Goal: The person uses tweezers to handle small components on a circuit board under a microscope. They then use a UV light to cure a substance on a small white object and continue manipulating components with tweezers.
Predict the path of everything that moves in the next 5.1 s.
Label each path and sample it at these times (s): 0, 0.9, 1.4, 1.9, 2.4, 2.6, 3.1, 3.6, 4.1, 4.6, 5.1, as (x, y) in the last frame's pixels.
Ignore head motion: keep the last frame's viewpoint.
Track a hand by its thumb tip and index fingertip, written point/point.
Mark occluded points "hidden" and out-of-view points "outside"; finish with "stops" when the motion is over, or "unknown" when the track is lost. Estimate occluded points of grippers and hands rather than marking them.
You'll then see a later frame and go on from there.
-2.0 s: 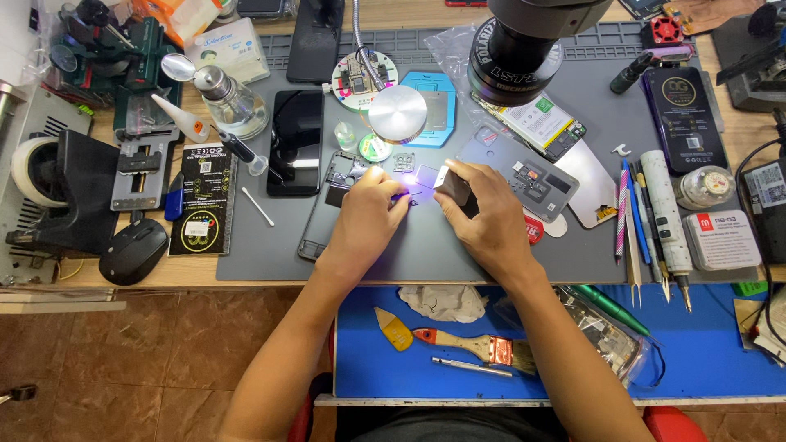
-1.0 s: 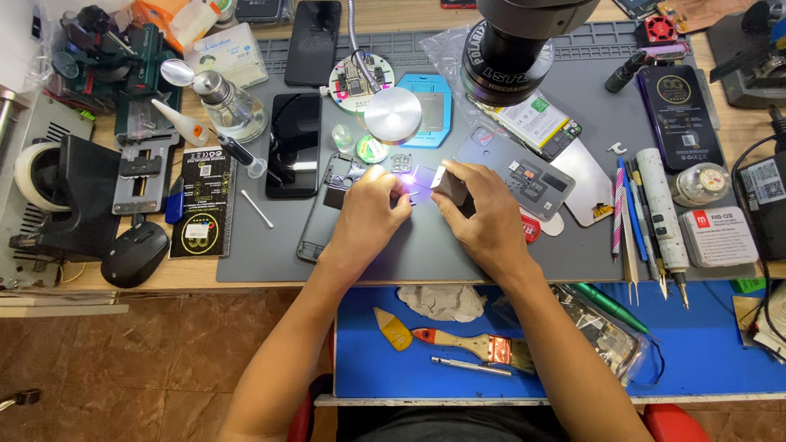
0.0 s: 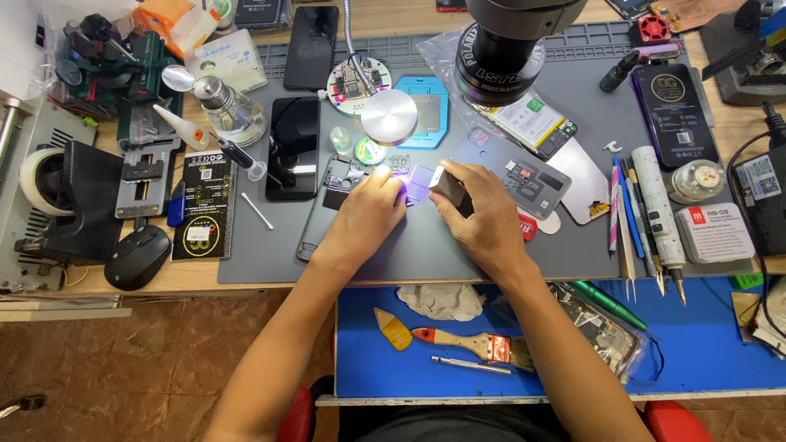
small white UV lamp: (447, 184) (448, 183) (448, 183) (448, 183) (449, 184) (448, 184) (441, 191) (436, 198) (432, 198) stops
left hand: (399, 197)/(399, 194) (399, 200)/(408, 198) (399, 199)/(410, 197) (399, 198)/(411, 192) (403, 208)/(402, 204) (405, 207)/(405, 203) (404, 207)/(400, 210) (397, 219)/(395, 222) stops
right hand: (434, 194)/(445, 165) (435, 192)/(447, 160) (434, 192)/(447, 161) (435, 193)/(447, 160) (435, 194)/(448, 161) (435, 194)/(447, 161) (428, 201)/(434, 170) (427, 211)/(426, 181) (422, 208)/(422, 182) (418, 209)/(419, 182) (415, 210)/(419, 183)

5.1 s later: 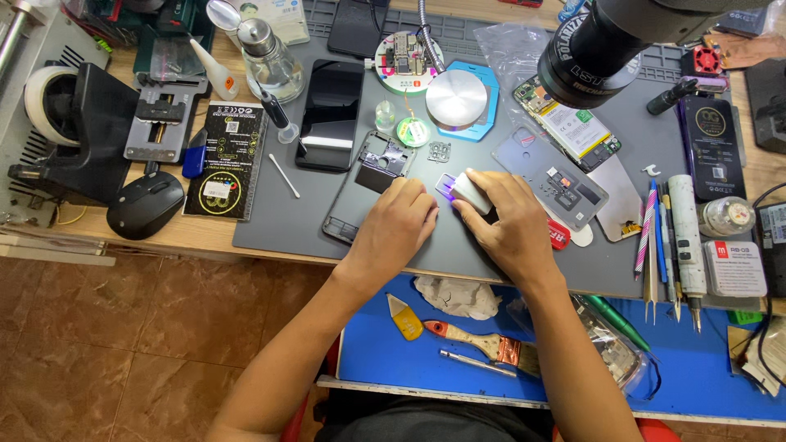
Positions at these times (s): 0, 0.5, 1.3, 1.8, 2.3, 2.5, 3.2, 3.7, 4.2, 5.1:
small white UV lamp: (468, 190) (465, 178) (457, 179) (455, 178) (462, 175) stops
tiny thin dark strip component: hidden hidden hidden hidden hidden (471, 224) (493, 210) hidden hidden hidden
left hand: (435, 208)/(430, 209) (433, 208)/(429, 210) (433, 210)/(429, 211) (431, 211)/(428, 212) (452, 218)/(454, 217) (465, 222)/(468, 229) (470, 220)/(476, 219) (429, 148)/(430, 135) (442, 145)/(439, 142) (445, 138)/(446, 144)
right hand: (458, 201)/(468, 174) (461, 189)/(460, 164) (453, 191)/(451, 170) (452, 192)/(449, 170) (479, 222)/(480, 206) (482, 230)/(478, 220) (500, 211)/(502, 209) (476, 130)/(481, 126) (465, 134)/(473, 133) (468, 138)/(472, 138)

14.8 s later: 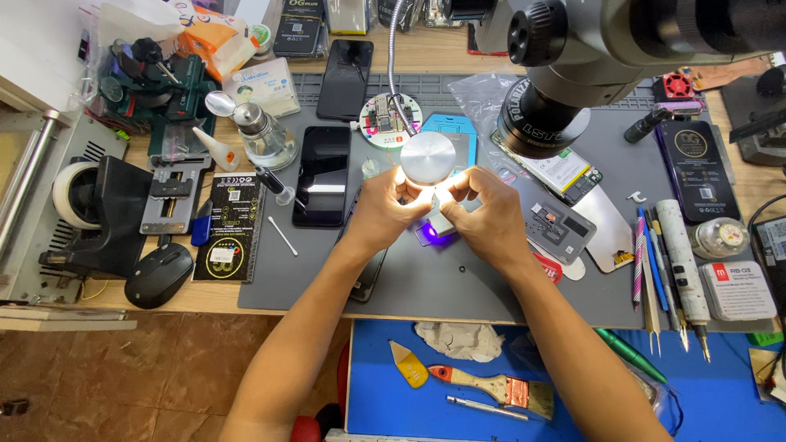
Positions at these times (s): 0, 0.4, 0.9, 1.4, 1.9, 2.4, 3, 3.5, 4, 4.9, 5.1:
tiny thin dark strip component: (435, 188) (435, 189) (435, 188) (435, 189) hidden hidden (434, 189) (434, 187) (434, 187) (484, 199) (495, 202)
left hand: (434, 196)/(421, 195) (433, 198)/(422, 197) (432, 198)/(421, 196) (431, 199)/(421, 196) (424, 196)/(415, 193) (439, 200)/(444, 189) (427, 184)/(428, 184) (427, 184)/(429, 190) (426, 184)/(427, 189) (425, 193)/(420, 189) (416, 187)/(414, 186)
right hand: (441, 194)/(452, 197) (441, 194)/(452, 197) (442, 196)/(451, 198) (443, 196)/(451, 199) (451, 193)/(459, 194) (468, 205)/(463, 215) (443, 193)/(449, 198) (449, 191)/(453, 196) (446, 189)/(451, 190) (465, 186)/(468, 183) (502, 205)/(504, 203)

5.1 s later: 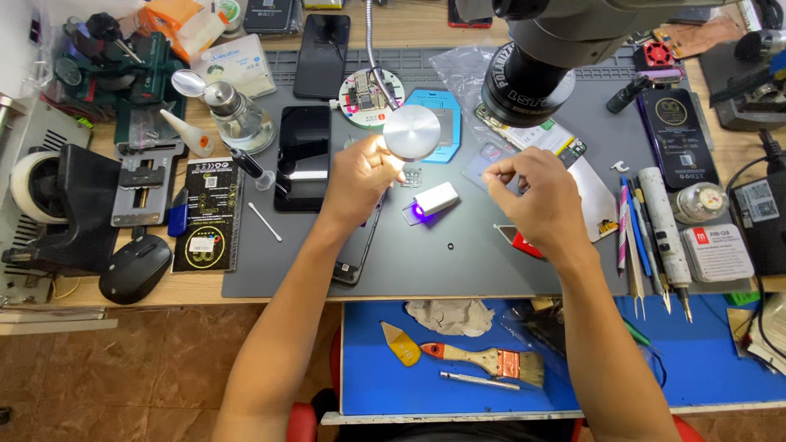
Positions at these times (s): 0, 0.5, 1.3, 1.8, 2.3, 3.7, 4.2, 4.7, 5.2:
tiny thin dark strip component: (480, 176) (471, 200) hidden hidden hidden hidden hidden (471, 200) (471, 200)
left hand: (399, 164)/(398, 163) (388, 161)/(395, 155) (380, 152)/(385, 146) (380, 154)/(385, 150) (381, 155)/(387, 151) (381, 156)/(387, 150) (380, 157)/(387, 149) (380, 155)/(388, 151) (383, 161)/(379, 167)
right hand: (488, 178)/(489, 176) (482, 199)/(481, 198) (430, 214)/(414, 196) (439, 221)/(426, 197) (445, 216)/(427, 198) (436, 210)/(421, 205) (436, 211)/(418, 205) (512, 194)/(502, 173) (539, 262)/(534, 250)

